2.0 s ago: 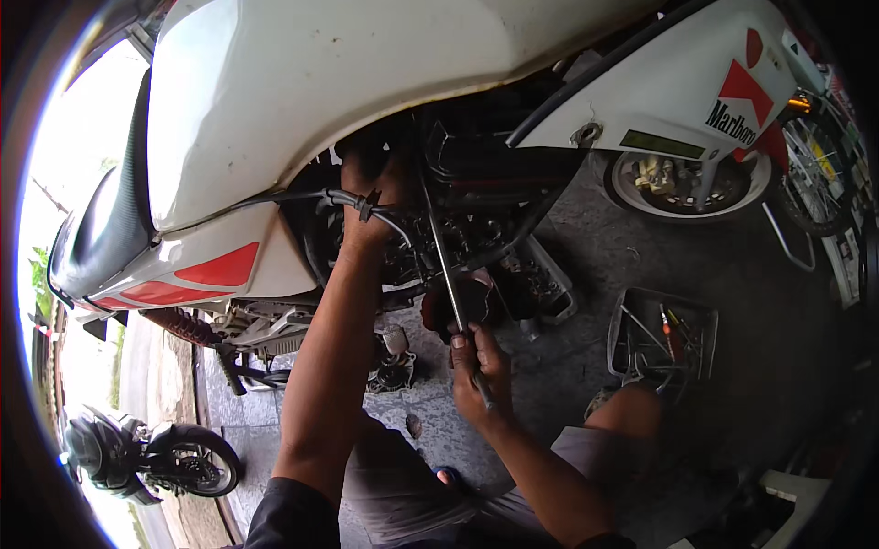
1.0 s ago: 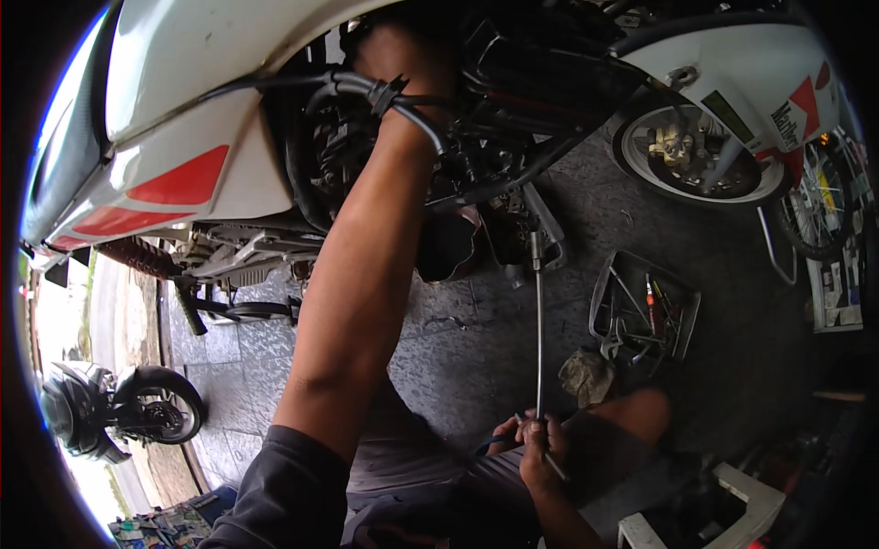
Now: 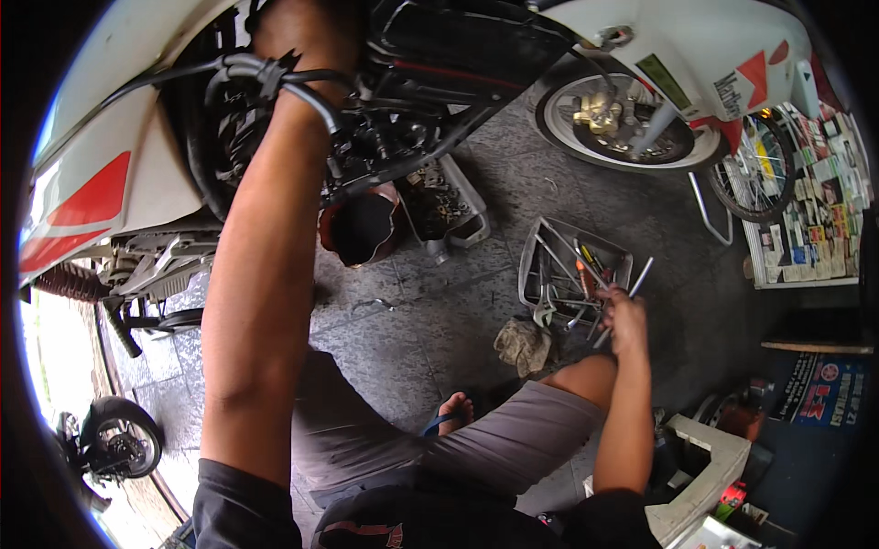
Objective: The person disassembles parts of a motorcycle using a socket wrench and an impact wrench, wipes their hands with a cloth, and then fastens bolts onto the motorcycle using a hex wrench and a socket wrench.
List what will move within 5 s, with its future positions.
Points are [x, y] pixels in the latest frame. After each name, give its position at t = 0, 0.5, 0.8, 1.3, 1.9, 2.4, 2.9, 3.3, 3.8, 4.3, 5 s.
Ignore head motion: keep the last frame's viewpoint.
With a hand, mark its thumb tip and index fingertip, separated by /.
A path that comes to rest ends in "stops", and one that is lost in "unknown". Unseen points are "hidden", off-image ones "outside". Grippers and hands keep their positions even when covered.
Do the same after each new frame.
T-handle socket wrench: [588, 268] [601, 286] [592, 280] [534, 179] stops
grey tray of hand tools: [574, 274] [574, 274] [574, 274] [544, 223] [523, 184] [535, 188] stops
left hand: outside outside/[341, 11] outside/[329, 6] outside [348, 17]/[335, 17] [385, 16]/[378, 16] [310, 16]/[298, 20] [306, 44]/[292, 45] unknown
right hand: [615, 284]/[602, 294] [638, 312]/[634, 323] [619, 313]/[616, 319] [581, 266]/[575, 266] [554, 225]/[549, 226] [547, 305]/[555, 297] [532, 347]/[542, 338] [526, 435]/[538, 426] outside outside [622, 409]/[641, 399]

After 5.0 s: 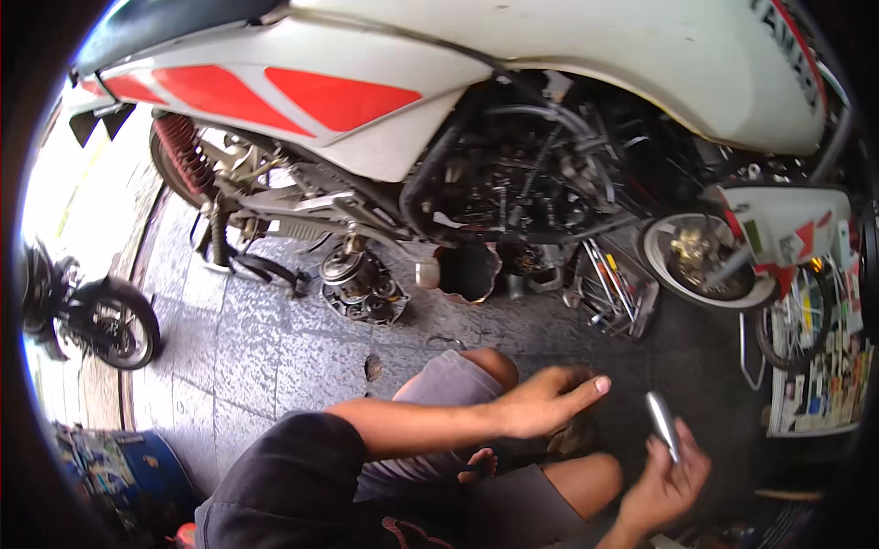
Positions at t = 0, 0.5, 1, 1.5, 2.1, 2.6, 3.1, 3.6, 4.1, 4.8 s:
deep silver socket: [663, 425] [422, 214] [416, 219] [409, 225] [409, 225] [410, 225] [406, 222] stops
cordless impact wrench: hidden hidden [619, 493] [582, 408] [411, 332] [416, 312] [408, 298] [395, 298] stops
left hand: [604, 377]/[598, 378] [422, 216]/[428, 239] [362, 206]/[379, 194] [393, 223]/[432, 249] [409, 315]/[418, 321] [419, 303]/[431, 305] [421, 302]/[424, 287] [416, 306]/[422, 300] stops
right hand: [659, 455]/[673, 450] [555, 400]/[558, 389] [622, 499]/[611, 507] [598, 424]/[586, 415] [425, 327]/[426, 331] [419, 309]/[434, 303] [407, 290]/[419, 286] [410, 295]/[413, 293] stops

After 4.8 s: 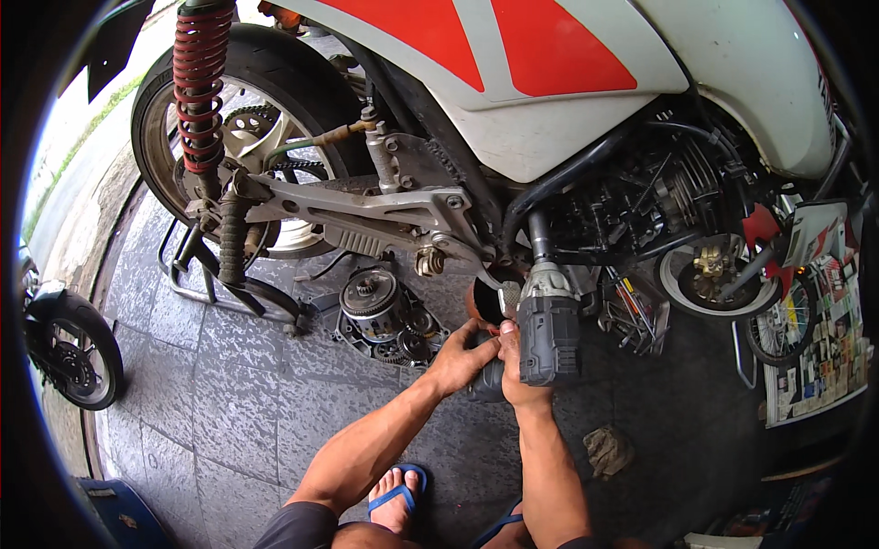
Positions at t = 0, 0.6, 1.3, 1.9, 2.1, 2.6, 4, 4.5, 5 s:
left hand: [505, 339]/[499, 333] [509, 350]/[502, 333] [507, 349]/[499, 333] [514, 349]/[505, 334] [515, 348]/[510, 330] [522, 354]/[515, 337] [519, 352]/[509, 333] stops

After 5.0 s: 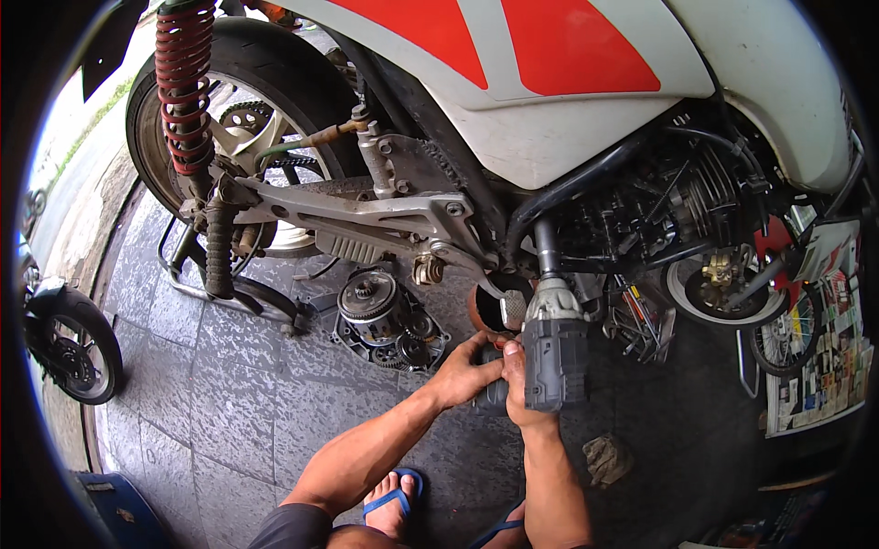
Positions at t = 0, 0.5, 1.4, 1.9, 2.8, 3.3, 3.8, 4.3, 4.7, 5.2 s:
deep silver socket: [547, 246] [543, 246] [542, 249] [544, 252] [550, 259] [548, 262] [546, 259] [546, 277] [555, 307] [633, 370]
cordless impact wrench: [555, 350] [557, 351] [553, 355] [552, 357] [555, 367] [554, 369] [549, 366] [556, 384] [588, 420] [625, 455]
small metal nut: hidden hidden hidden hidden hidden hidden hidden hidden [538, 235] [565, 307]
left hand: [512, 360]/[507, 343] [514, 364]/[509, 344] [508, 364]/[501, 344] [509, 364]/[502, 345] [510, 370]/[506, 348] [509, 364]/[500, 339] [531, 231]/[553, 241] [541, 232]/[560, 238] [531, 231]/[558, 236] [566, 309]/[574, 318]
right hand: [509, 348]/[511, 341] [511, 352]/[514, 346] [505, 352]/[508, 348] [504, 354]/[508, 347] [507, 363]/[513, 348] [509, 365]/[515, 345] [502, 369]/[516, 345] [516, 389]/[526, 366] [555, 414]/[553, 402] [593, 445]/[599, 435]

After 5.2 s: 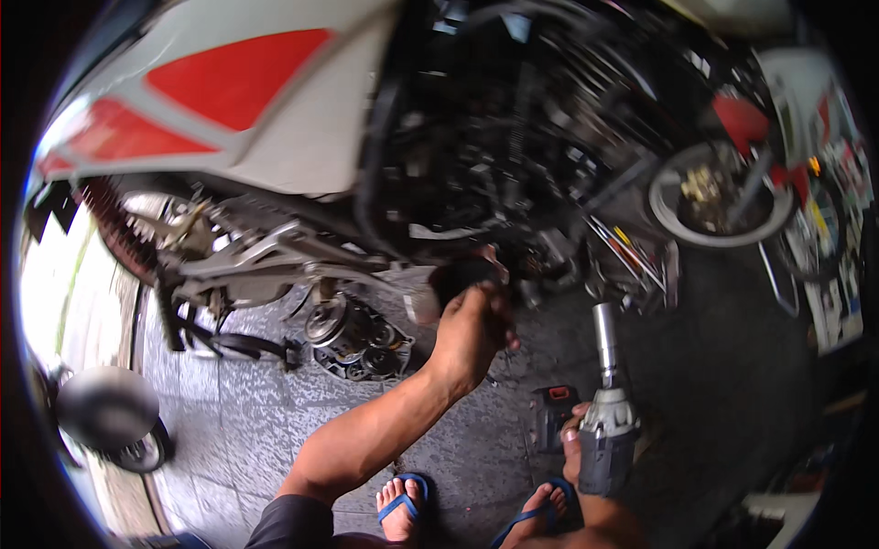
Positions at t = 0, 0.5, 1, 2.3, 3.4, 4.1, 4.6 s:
deep silver socket: [606, 335] [650, 383] hidden [578, 272] hidden hidden hidden
cordless impact wrench: [604, 442] [638, 460] [683, 469] [692, 327] stops
dirty brown rag: [625, 429] [625, 429] [625, 429] [625, 429] [496, 418] [357, 471] [351, 467]
small plastic tray of nuts and bolts: [547, 258] [547, 258] [547, 258] [547, 258] [547, 258] [536, 257] [556, 241]
left hand: [487, 287]/[501, 295] [566, 283]/[557, 283] [668, 430]/[686, 420] [587, 300]/[585, 296] [505, 403]/[500, 401] [354, 468]/[354, 468] [345, 461]/[345, 463]
right hand: [570, 431]/[578, 418] [610, 448]/[621, 436] [658, 474]/[680, 438] [674, 324]/[690, 319] [620, 309]/[609, 321] [543, 260]/[554, 271] [520, 216]/[528, 208]

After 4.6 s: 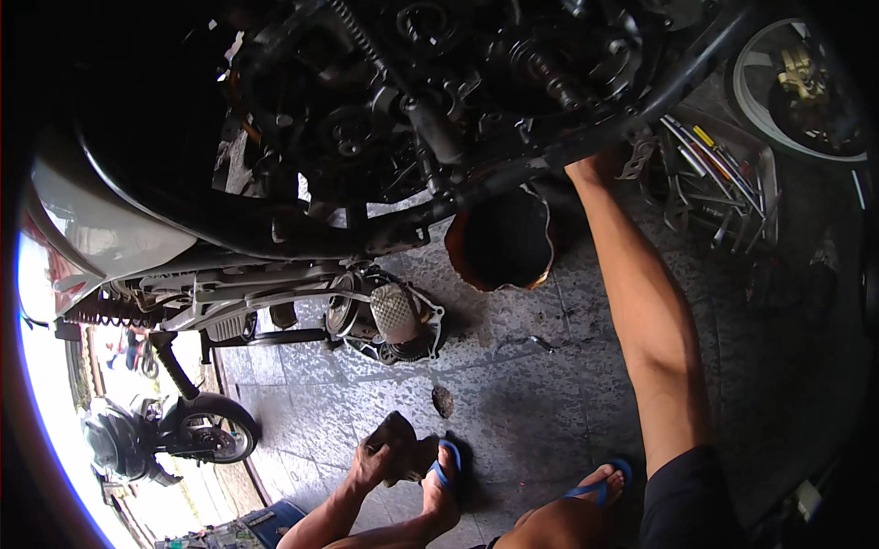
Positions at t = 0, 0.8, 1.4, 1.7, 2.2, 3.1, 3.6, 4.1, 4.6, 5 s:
grey tray of hand tools: [709, 181] [709, 181] [709, 181] [709, 181] [709, 181] [698, 162] [719, 153] stops
cordless impact wrench: [810, 281] [810, 281] [820, 299] [816, 287] [763, 183] [763, 158] [763, 158] hidden hidden hidden
dirty brown rag: [401, 447] [399, 352] [408, 332] [381, 377] [402, 385] [472, 405] [610, 345] [634, 470] hidden outside
engine clutch assembly with cover: [385, 318] [386, 315] [399, 286] [399, 286] [399, 286] [399, 286] [399, 286] hidden hidden hidden
left hand: [397, 439]/[401, 437] [391, 329]/[408, 327] [375, 315]/[395, 317] [362, 367]/[377, 361] [382, 374]/[388, 368] [477, 400]/[479, 394] [624, 338]/[604, 326] [671, 419]/[668, 419] unknown
right hand: [570, 119]/[579, 106] [617, 367]/[612, 363] [810, 287]/[805, 278] [785, 297]/[791, 285] [743, 185]/[751, 168] [774, 210]/[760, 226] [686, 309]/[687, 296] [692, 501]/[697, 491] unknown

